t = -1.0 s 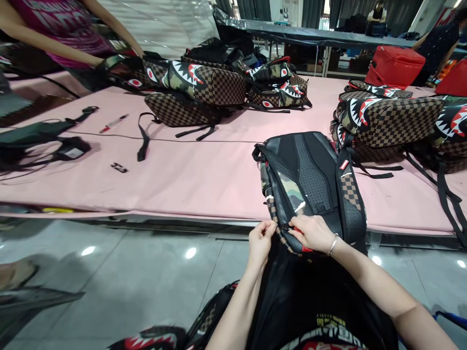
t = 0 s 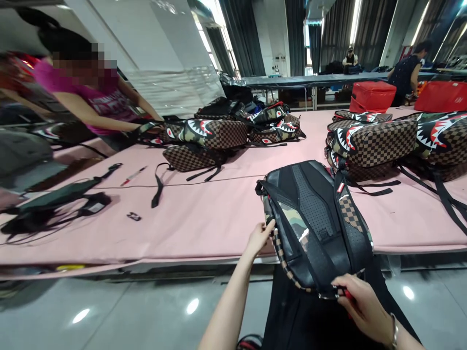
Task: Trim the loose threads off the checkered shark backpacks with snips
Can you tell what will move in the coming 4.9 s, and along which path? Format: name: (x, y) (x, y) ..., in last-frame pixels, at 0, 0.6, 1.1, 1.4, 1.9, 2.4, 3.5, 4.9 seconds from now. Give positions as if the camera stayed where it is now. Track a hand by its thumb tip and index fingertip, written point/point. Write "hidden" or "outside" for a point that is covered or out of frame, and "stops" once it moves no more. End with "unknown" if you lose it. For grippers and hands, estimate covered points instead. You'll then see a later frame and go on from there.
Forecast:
checkered shark backpack: (315, 224) (304, 236) (282, 208) (283, 205) stops
red-handled thread snips: (346, 293) (361, 306) (358, 261) (360, 273) (332, 271) (315, 267) (309, 270) (321, 264)
left hand: (275, 221)/(270, 227) (263, 237)/(266, 239) (324, 251)/(325, 237) (288, 269)/(288, 264) (294, 276)/(301, 273) (293, 281)/(300, 281) (296, 266)/(289, 262) (286, 258)/(286, 262)
right hand: (343, 300)/(332, 288) (354, 289)/(344, 290) (364, 251)/(356, 243) (358, 258)/(355, 253) (320, 266)/(318, 263) (300, 261)/(301, 267) (296, 258)/(296, 262) (305, 258)/(316, 260)

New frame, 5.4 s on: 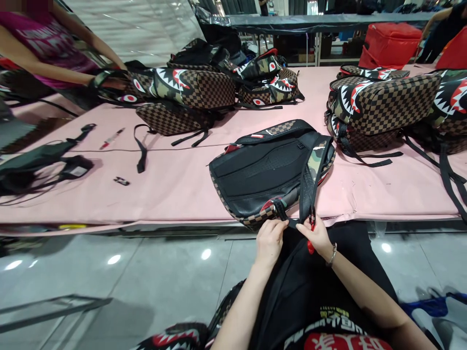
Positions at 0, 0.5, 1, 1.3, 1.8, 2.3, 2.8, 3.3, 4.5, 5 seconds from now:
checkered shark backpack: (271, 171) (270, 171) (269, 173) (269, 172) (269, 172) (271, 173) (272, 174) (272, 173) (276, 175) (262, 186)
red-handled thread snips: (312, 231) (315, 218) (297, 223) (295, 221) (306, 224) (316, 225) (323, 232) (324, 229) (304, 227) (309, 219)
left hand: (285, 226)/(288, 222) (283, 221)/(285, 221) (284, 224)/(286, 222) (284, 224)/(286, 222) (269, 223)/(280, 232) (288, 228)/(288, 222) (295, 225)/(290, 220) (286, 223)/(282, 222) (291, 232)/(284, 230) (291, 244)/(292, 230)
right hand: (297, 225)/(308, 226) (309, 219)/(312, 212) (297, 225)/(298, 222) (295, 224)/(299, 221) (300, 224)/(304, 224) (306, 216)/(309, 216) (312, 229)/(314, 227) (314, 223)/(320, 223) (306, 226)/(295, 225) (308, 227)/(303, 223)

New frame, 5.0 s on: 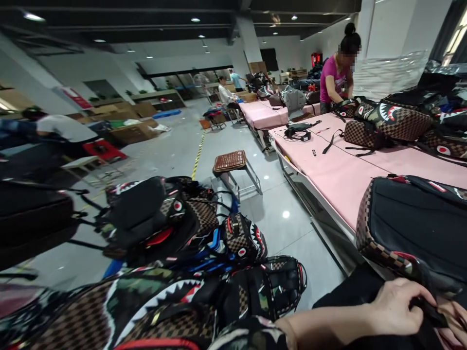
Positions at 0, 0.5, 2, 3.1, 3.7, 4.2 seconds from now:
checkered shark backpack: (420, 228) (424, 229) (449, 229) stops
red-handled thread snips: (452, 319) hidden outside outside (466, 330) (458, 325)
left hand: (423, 314)/(437, 305) (442, 323)/(435, 306) (438, 308)/(428, 297) (434, 309)/(426, 298) (442, 306)/(439, 302) (445, 307)/(434, 300)

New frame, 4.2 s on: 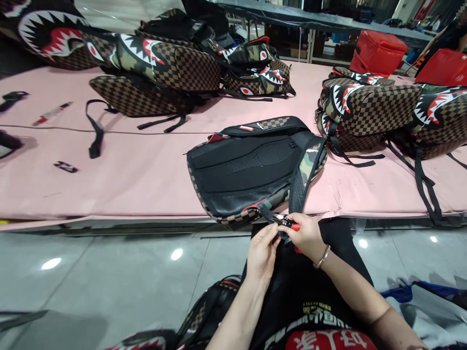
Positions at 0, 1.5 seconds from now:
checkered shark backpack: (255, 168) (262, 185)
red-handled thread snips: (291, 225) (338, 241)
left hand: (278, 227)/(277, 225) (197, 229)/(228, 200)
right hand: (279, 227)/(283, 223) (331, 228)/(329, 235)

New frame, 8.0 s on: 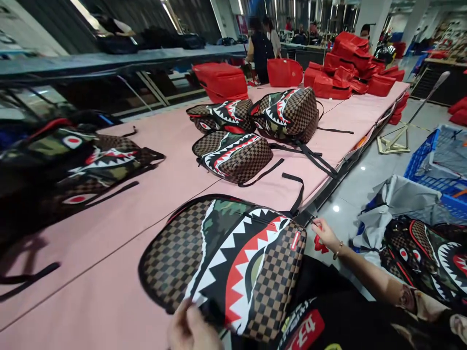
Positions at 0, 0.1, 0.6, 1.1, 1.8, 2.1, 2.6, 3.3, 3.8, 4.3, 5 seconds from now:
checkered shark backpack: (226, 262) (227, 261) (231, 254) (236, 252) (234, 250) stops
red-handled thread snips: (318, 236) (322, 241) (325, 240) (320, 232) (322, 262) (317, 259) (321, 246) (313, 232) (319, 218) (312, 222) (309, 218)
left hand: (204, 296)/(198, 286) (233, 270)/(232, 261) (299, 225)/(298, 228) (293, 217)/(292, 219) (290, 253)/(292, 247) (289, 253)/(292, 248) (289, 261)/(293, 254) (303, 267)/(302, 266) (304, 237)/(303, 229) (297, 226)/(297, 231) (270, 251)/(258, 240)
right hand: (312, 224)/(313, 222) (316, 230)/(316, 228) (316, 238)/(316, 238) (312, 231)/(312, 233) (316, 249)/(313, 261) (308, 246)/(306, 259) (314, 235)/(312, 238) (312, 222)/(315, 230) (315, 219)/(313, 216) (308, 227)/(306, 224) (308, 224)/(304, 221)

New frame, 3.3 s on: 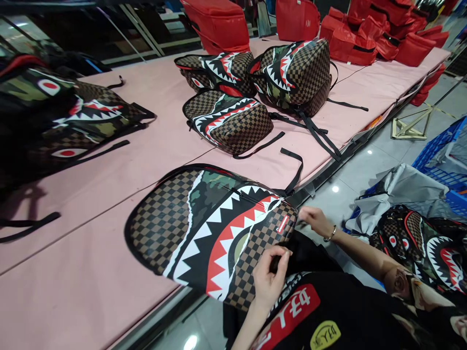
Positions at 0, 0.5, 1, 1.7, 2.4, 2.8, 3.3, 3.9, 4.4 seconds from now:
red-handled thread snips: (303, 220) (311, 205) (304, 207) (300, 204) (292, 210) (290, 216) (300, 202) (297, 198) (296, 199)
left hand: (285, 256)/(284, 254) (292, 223)/(293, 215) (286, 211)/(287, 215) (253, 233)/(242, 220) unknown
right hand: (302, 209)/(305, 217) (307, 206)/(306, 201) (299, 212)/(298, 209) (298, 210)/(295, 206) (292, 216)/(289, 214) (289, 223)/(287, 219) (295, 213)/(293, 209) (295, 207)/(294, 203) (295, 208)/(294, 204)

